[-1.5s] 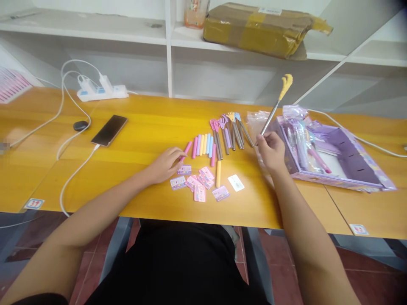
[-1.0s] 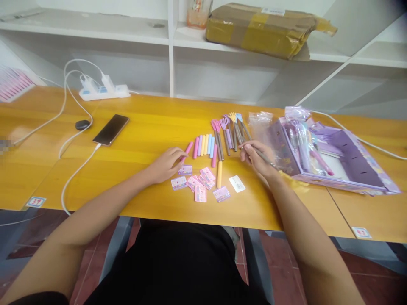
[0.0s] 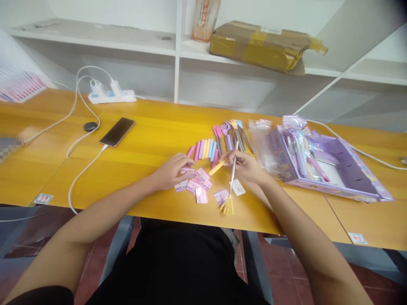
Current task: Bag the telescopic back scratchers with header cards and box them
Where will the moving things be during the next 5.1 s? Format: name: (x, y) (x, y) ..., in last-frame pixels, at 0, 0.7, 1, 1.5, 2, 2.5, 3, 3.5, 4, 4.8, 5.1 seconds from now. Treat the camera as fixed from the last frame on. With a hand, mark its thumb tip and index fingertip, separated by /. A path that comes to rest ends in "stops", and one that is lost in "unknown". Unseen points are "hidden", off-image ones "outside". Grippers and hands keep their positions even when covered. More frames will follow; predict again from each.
telescopic back scratcher with yellow claw: (231, 180) (262, 163) (262, 141) (257, 148) (254, 150) (253, 157) (233, 153) (226, 150) (217, 158) (211, 174) (214, 183)
yellow handle grip: (217, 168) (191, 157) (193, 161) (195, 165) (194, 164) (197, 169) (194, 162) (191, 159) (191, 163) hidden hidden
left hand: (193, 172)/(195, 165) (185, 160)/(188, 162) (185, 163)/(188, 162) (188, 166)/(188, 168) (191, 169)/(193, 169) (194, 172)/(193, 174) (187, 164)/(189, 166) (184, 162)/(186, 162) (186, 167)/(187, 169) (184, 177)/(186, 173) (176, 181)/(195, 178)
right hand: (223, 164)/(231, 165) (225, 149)/(217, 153) (227, 149)/(216, 161) (222, 154)/(214, 160) (221, 156)/(212, 162) (209, 164)/(200, 167) (254, 141)/(240, 141) (244, 142)/(240, 145) (225, 153)/(228, 160) (220, 175)/(215, 176) (229, 186)/(219, 185)

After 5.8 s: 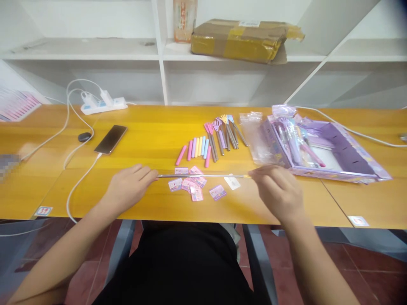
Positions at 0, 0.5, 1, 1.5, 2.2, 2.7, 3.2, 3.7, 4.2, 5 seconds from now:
telescopic back scratcher with yellow claw: (210, 175) (221, 180) (217, 182) (211, 184) (197, 196) (207, 181) (218, 182) (215, 187) (198, 199) (201, 195)
yellow handle grip: hidden (129, 180) hidden hidden hidden hidden (125, 180) (143, 187) (183, 198) (147, 188)
left hand: (152, 177)/(151, 178) (135, 183)/(134, 180) (133, 182)/(135, 180) (165, 190)/(167, 186) (185, 201)/(186, 193) (148, 182)/(155, 179) (129, 182)/(130, 179) (139, 189)/(143, 185) (185, 199)/(184, 200) (182, 199)/(192, 192)
right hand: (261, 177)/(252, 178) (293, 182)/(294, 183) (282, 184)/(282, 183) (250, 184)/(243, 182) (209, 195)/(201, 194) (248, 184)/(244, 183) (294, 182)/(296, 183) (275, 187)/(273, 186) (208, 198)/(203, 198) (209, 196)/(204, 194)

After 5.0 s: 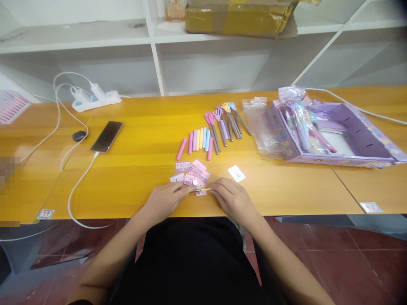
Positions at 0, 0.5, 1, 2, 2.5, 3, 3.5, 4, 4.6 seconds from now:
telescopic back scratcher with yellow claw: (203, 190) (213, 178) (224, 179) (206, 151) (177, 125) (176, 126) (187, 132) (197, 136) (176, 145)
yellow handle grip: (147, 186) (118, 181) (125, 187) (181, 160) hidden hidden hidden hidden hidden
clear plastic bag: (261, 126) (261, 126) (261, 126) (261, 126) (256, 119) (270, 103) (140, 145) (143, 142) (108, 140)
left hand: (184, 194)/(194, 187) (116, 185)/(133, 178) (124, 190)/(139, 183) (185, 160)/(184, 159) (170, 143)/(166, 146) (172, 146)/(166, 144) (182, 157)/(181, 157) (188, 165)/(182, 167) (148, 133)/(150, 140)
right hand: (212, 190)/(207, 188) (290, 175)/(286, 176) (302, 175)/(301, 174) (224, 147)/(227, 145) (259, 138)/(274, 136) (275, 127)/(271, 131) (177, 168)/(167, 158) (184, 149)/(183, 154) (190, 152)/(189, 152)

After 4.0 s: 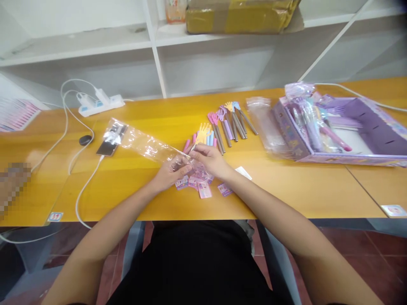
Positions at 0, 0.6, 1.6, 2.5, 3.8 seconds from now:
telescopic back scratcher with yellow claw: (200, 137) (179, 147) (179, 150) (158, 140) (161, 123)
yellow handle grip: hidden hidden hidden (189, 146) (174, 146)
clear plastic bag: (145, 146) (111, 144) (130, 137) (132, 139) (163, 131)
left hand: (192, 167)/(186, 169) (150, 136)/(153, 143) (167, 143)/(167, 146) (149, 133)/(151, 138) (185, 157)/(186, 164)
right hand: (187, 151)/(186, 156) (193, 154)/(192, 153) (191, 156)/(190, 160) (203, 152)/(191, 146) (186, 164)/(187, 164)

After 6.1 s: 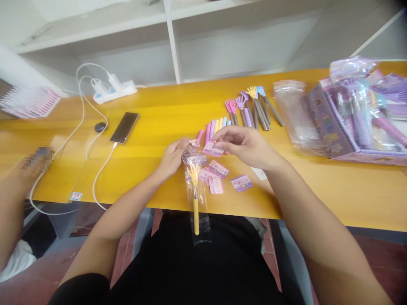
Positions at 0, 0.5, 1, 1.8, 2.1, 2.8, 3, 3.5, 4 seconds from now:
telescopic back scratcher with yellow claw: (194, 180) (199, 181) (198, 181) (199, 186) (200, 190) stops
yellow handle grip: (196, 217) (197, 219) (197, 219) (197, 223) (197, 228) (196, 226) (196, 226) (196, 229) (193, 227)
clear plastic bag: (197, 195) (199, 196) (199, 196) (200, 204) (200, 206) (200, 204) (200, 205) (200, 205) (197, 203)
pink header card: (213, 149) (208, 137) (206, 138) (204, 145) (202, 149) (205, 151) (205, 152) (205, 160) (204, 157)
left hand: (187, 138)/(192, 148) (200, 147)/(206, 146) (196, 142)/(204, 146) (204, 152)/(208, 155) (206, 154)/(207, 154) (202, 157)/(203, 141) (202, 157)/(203, 147) (209, 171)/(207, 143) (206, 161)/(204, 153)
right hand: (210, 146)/(211, 144) (215, 136)/(214, 137) (211, 141)/(208, 142) (211, 142)/(203, 140) (209, 148)/(197, 146) (215, 136)/(208, 148) (215, 136)/(208, 148) (214, 137)/(208, 145) (202, 162)/(202, 153)

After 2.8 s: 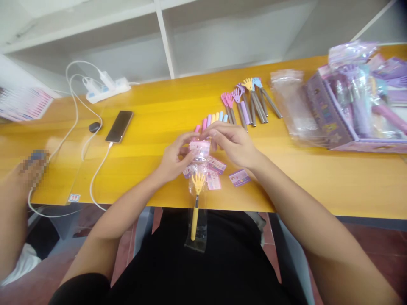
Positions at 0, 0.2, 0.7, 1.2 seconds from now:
pink header card: (200, 147) (200, 149) (201, 156) (200, 154)
left hand: (198, 153)/(199, 138) (198, 153)/(199, 143) (206, 167)/(203, 140) (202, 158)/(201, 149)
right hand: (209, 131)/(203, 144) (209, 131)/(203, 144) (208, 133)/(203, 141) (199, 159)/(199, 150)

